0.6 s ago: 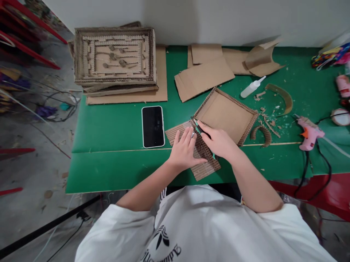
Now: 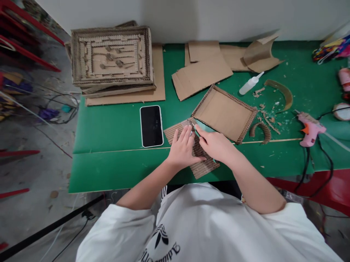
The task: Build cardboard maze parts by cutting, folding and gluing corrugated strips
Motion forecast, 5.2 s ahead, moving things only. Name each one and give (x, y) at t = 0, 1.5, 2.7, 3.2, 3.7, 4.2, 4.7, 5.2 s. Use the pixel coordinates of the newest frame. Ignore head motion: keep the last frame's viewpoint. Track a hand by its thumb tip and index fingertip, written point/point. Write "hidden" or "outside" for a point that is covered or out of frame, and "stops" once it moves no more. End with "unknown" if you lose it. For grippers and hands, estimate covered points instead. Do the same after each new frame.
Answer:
green and black utility knife: (201, 138) (204, 150) (240, 164) (217, 159) (214, 157) (211, 158) (217, 167) (222, 178)
right hand: (200, 137)/(196, 124) (208, 152)/(203, 137) (241, 161)/(237, 145) (216, 158)/(209, 143) (213, 156)/(205, 142) (215, 164)/(208, 147) (222, 175)/(214, 158) (229, 189)/(221, 171)

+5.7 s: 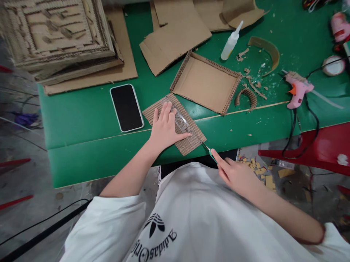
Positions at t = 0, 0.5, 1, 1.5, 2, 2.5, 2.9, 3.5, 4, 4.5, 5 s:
green and black utility knife: (212, 155) (231, 166) (180, 106) (178, 107) (180, 108) (185, 115) (185, 120) (189, 125) (196, 134) (203, 142) (210, 152)
right hand: (221, 166)/(212, 151) (232, 164)/(221, 146) (178, 104)/(171, 93) (178, 107)/(172, 94) (179, 107)/(172, 95) (185, 116)/(179, 103) (188, 122)/(182, 108) (193, 130)/(187, 115) (201, 141)/(194, 125) (210, 151)/(201, 135) (219, 164)/(209, 147)

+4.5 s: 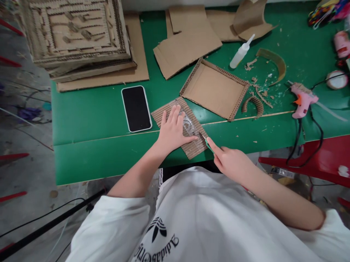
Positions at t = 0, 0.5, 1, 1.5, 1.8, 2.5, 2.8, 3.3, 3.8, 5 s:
green and black utility knife: (209, 146) (216, 157) (219, 162) (218, 138) (190, 110) (187, 112) (189, 116) (194, 124) (197, 130) (215, 158)
right hand: (216, 155)/(207, 139) (225, 169)/(215, 151) (228, 174)/(218, 158) (218, 140)/(212, 121) (189, 109)/(184, 97) (189, 112)/(183, 99) (192, 118)/(186, 104) (198, 126)/(192, 111) (201, 134)/(195, 117) (225, 169)/(216, 151)

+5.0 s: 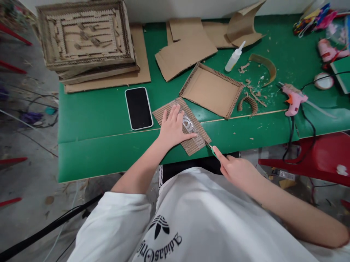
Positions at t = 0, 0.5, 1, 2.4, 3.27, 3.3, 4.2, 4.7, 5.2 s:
green and black utility knife: (214, 152) (220, 160) (251, 141) (272, 141) stops
corrugated cardboard piece: (186, 128) (186, 127) (187, 127) (200, 125) (202, 132) (201, 131) (204, 154) (211, 120) (203, 122)
clear plastic ruler: (189, 124) (190, 126) (174, 119) (161, 102) stops
left hand: (198, 135)/(184, 113) (196, 134)/(183, 111) (177, 118)/(168, 96) (174, 111)/(176, 102) (204, 122)/(203, 119) (205, 124)/(202, 119) (206, 139)/(217, 137) (198, 129)/(200, 121) (191, 131)/(190, 113)
right hand: (223, 164)/(214, 147) (227, 168)/(217, 152) (244, 143)/(244, 129) (204, 113)/(207, 100) (219, 124)/(209, 122) (219, 123)/(211, 120) (239, 126)/(236, 113) (236, 125)/(241, 120) (231, 121)/(227, 117)

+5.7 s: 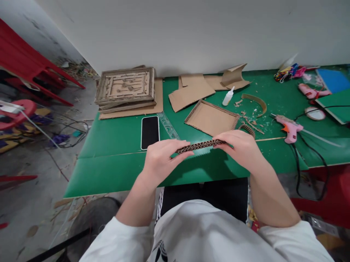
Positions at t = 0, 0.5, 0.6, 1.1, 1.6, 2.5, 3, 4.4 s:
green and black utility knife: (250, 154) (250, 154) (250, 154) (250, 154) (250, 154) (250, 154) (250, 154) (233, 148)
corrugated cardboard piece: (199, 146) (206, 152) (209, 154) (206, 158) (213, 155) (209, 156) (215, 161) (189, 155)
clear plastic ruler: (169, 128) (169, 128) (169, 128) (169, 128) (169, 128) (172, 130) (176, 149) (191, 149)
left hand: (193, 152)/(190, 143) (197, 149)/(194, 143) (198, 150)/(195, 145) (200, 149)/(199, 146) (196, 147)/(194, 142) (174, 133)/(175, 125) (190, 183)/(183, 154) (197, 157)/(185, 133)
right hand: (215, 144)/(213, 141) (212, 139)/(206, 136) (212, 137)/(209, 139) (203, 143)/(198, 142) (209, 140)/(205, 130) (232, 153)/(228, 157) (235, 166)/(234, 158) (242, 162)/(241, 152)

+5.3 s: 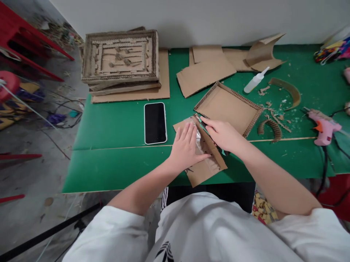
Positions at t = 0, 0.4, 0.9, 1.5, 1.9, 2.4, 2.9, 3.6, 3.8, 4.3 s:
green and black utility knife: (209, 132) (202, 132) (205, 139) (212, 152) (218, 163) (215, 156) (217, 161) (252, 174) (248, 173) (244, 174)
left hand: (210, 155)/(197, 126) (211, 156)/(196, 127) (210, 152)/(196, 127) (208, 154)/(197, 127) (211, 155)/(196, 126) (210, 155)/(197, 126) (210, 155)/(197, 126) (211, 158)/(199, 125) (210, 158)/(199, 126) (213, 162)/(201, 129)
right hand: (208, 125)/(199, 118) (201, 128)/(197, 117) (208, 140)/(202, 128) (217, 158)/(210, 143) (226, 172)/(217, 154) (220, 162)/(213, 146) (224, 174)/(216, 155) (254, 173)/(248, 155) (250, 172)/(244, 155) (246, 172)/(239, 155)

